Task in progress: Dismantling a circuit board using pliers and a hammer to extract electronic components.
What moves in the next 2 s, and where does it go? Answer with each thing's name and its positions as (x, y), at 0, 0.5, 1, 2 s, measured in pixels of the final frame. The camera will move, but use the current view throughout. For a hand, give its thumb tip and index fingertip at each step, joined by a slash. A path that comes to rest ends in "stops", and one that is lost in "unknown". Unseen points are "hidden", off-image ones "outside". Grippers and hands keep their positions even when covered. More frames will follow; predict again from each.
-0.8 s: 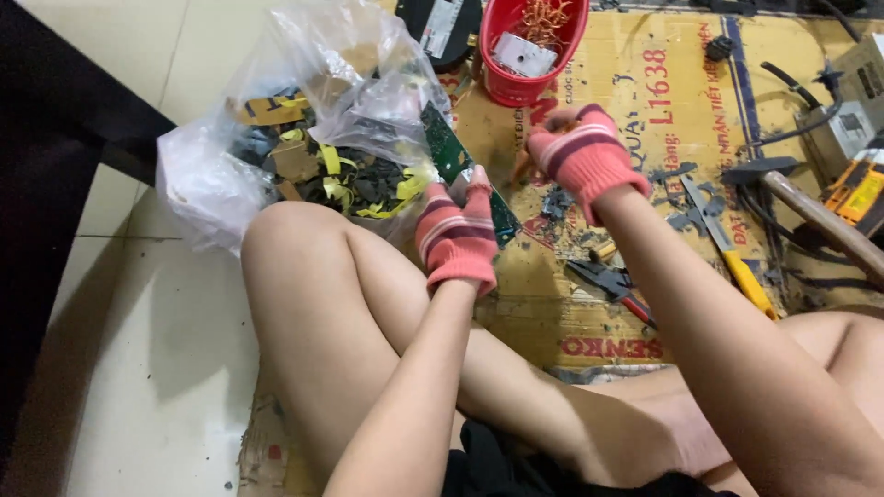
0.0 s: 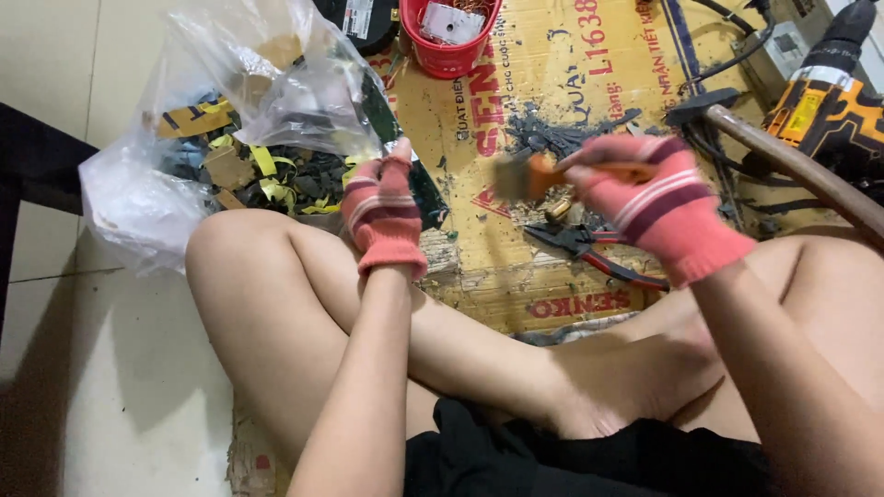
orange-handled brush: (559, 174) (525, 191) (525, 140) (543, 141)
left hand: (419, 148)/(403, 169) (398, 147)/(392, 167) (391, 154)/(388, 172) (396, 149)/(388, 164)
right hand: (565, 183)/(557, 171) (529, 203)/(524, 182) (522, 144)/(517, 127) (543, 139)/(539, 127)

